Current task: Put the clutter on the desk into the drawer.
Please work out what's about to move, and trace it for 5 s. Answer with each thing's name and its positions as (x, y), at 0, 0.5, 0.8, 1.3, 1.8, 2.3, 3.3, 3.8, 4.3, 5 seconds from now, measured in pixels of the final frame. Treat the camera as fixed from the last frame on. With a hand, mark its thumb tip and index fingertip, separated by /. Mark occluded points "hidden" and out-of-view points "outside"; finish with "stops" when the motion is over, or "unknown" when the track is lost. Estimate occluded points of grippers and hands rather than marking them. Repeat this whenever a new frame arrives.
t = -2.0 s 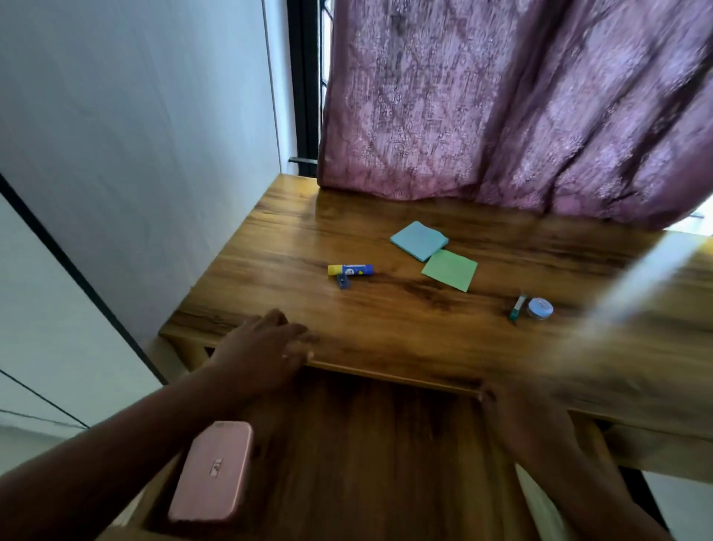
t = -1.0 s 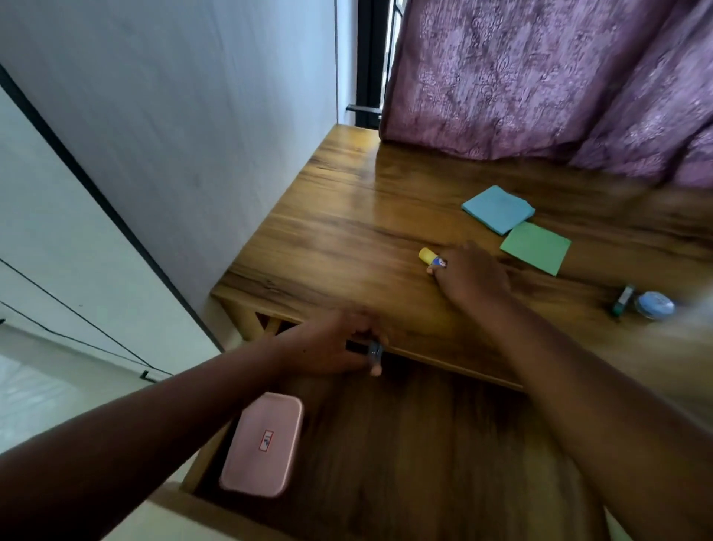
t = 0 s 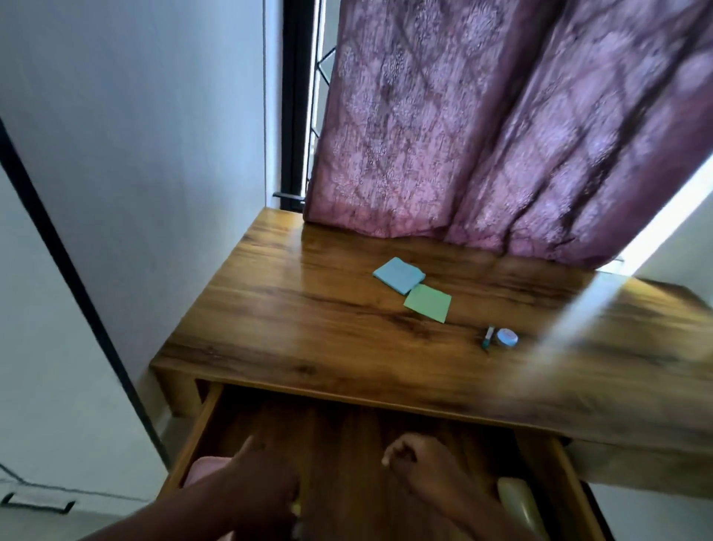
small green and white stick: (488, 338) (488, 338) (494, 333) (505, 335) (514, 375) (466, 531) (466, 536) stops
small round blue container: (506, 338) (506, 338) (505, 339) (516, 364) (526, 434) outside outside stops
blue sticky note pad: (399, 274) (399, 274) (399, 274) (399, 274) (399, 274) (399, 274) (401, 274) (392, 353) (391, 507) outside
green sticky note pad: (428, 302) (428, 302) (428, 302) (428, 302) (428, 302) (428, 302) (432, 299) (438, 369) (417, 522) outside
left hand: (298, 505)/(294, 488) (481, 329)/(470, 330) (506, 339)/(491, 343) (509, 332)/(487, 331) (518, 384)/(508, 383) (449, 521)/(453, 523) (417, 303)/(403, 280) (421, 421)/(389, 370) (384, 535)/(383, 510) outside/(337, 519)
right hand: (383, 462)/(387, 471) (515, 340)/(518, 319) (508, 350)/(507, 334) (519, 369)/(516, 349) (523, 446)/(523, 416) outside/(477, 520) (405, 326)/(426, 299) (412, 422)/(425, 364) outside outside

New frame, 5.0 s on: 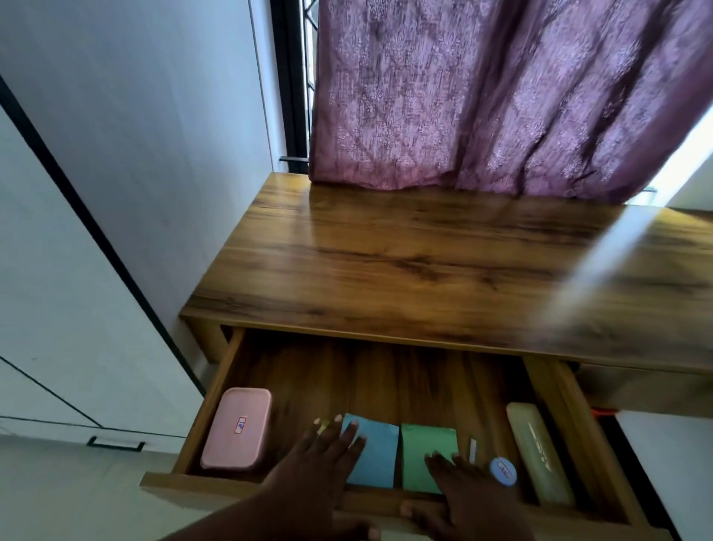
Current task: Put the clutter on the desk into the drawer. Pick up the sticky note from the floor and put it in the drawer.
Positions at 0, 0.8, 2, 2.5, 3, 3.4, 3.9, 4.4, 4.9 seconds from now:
wooden drawer: (384, 429) (387, 386) (423, 371) stops
left hand: (371, 508)/(352, 436) (383, 369)/(358, 321) (459, 379)/(444, 333) outside outside unknown
right hand: (416, 469)/(423, 464) (402, 376)/(430, 327) (469, 408)/(494, 377) outside unknown

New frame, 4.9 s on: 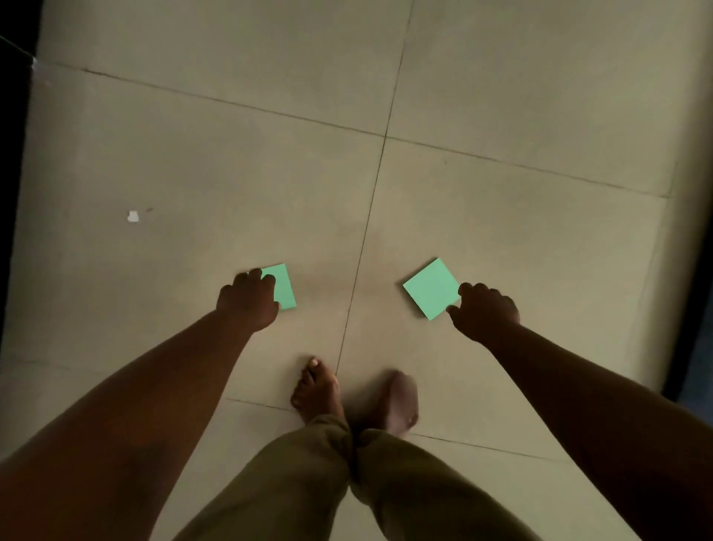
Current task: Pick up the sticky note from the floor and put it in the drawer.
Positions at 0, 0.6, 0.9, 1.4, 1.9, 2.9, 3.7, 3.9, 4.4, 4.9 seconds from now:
green sticky note pad: (275, 287) (282, 288) (289, 302) (99, 521) hidden hidden hidden hidden hidden hidden
green sticky note pad with creased corner: (432, 288) (427, 291) (424, 298) (333, 412) hidden hidden hidden hidden hidden hidden
left hand: (279, 303)/(269, 280) (285, 305)/(272, 256) (284, 298)/(275, 287) (142, 516)/(146, 442) unknown
right hand: (449, 307)/(464, 296) (420, 308)/(453, 274) (433, 307)/(434, 307) (359, 418)/(327, 362) unknown

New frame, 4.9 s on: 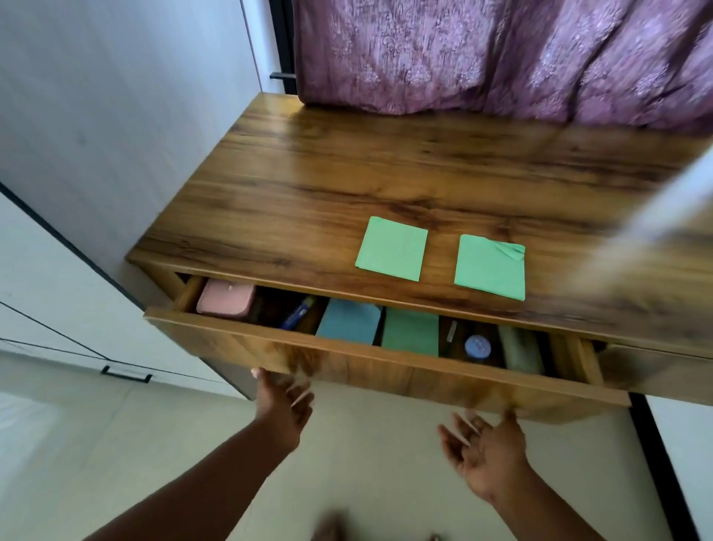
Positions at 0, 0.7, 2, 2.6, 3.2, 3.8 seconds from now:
green sticky note pad: (392, 249) (392, 249) (353, 343) (355, 322) hidden hidden
green sticky note pad with creased corner: (490, 267) (490, 267) (420, 345) (423, 327) hidden hidden
wooden drawer: (379, 363) (362, 397) (362, 397) (358, 386) (385, 341) (386, 330)
left hand: (266, 361)/(308, 373) (339, 421)/(327, 374) (384, 380)/(369, 325) (332, 405)/(308, 328) (358, 329)/(341, 262) (361, 308)/(344, 263)
right hand: (493, 401)/(454, 412) (463, 448)/(478, 425) (406, 379)/(408, 345) (428, 431)/(453, 365) (420, 349)/(447, 285) (426, 329)/(450, 285)

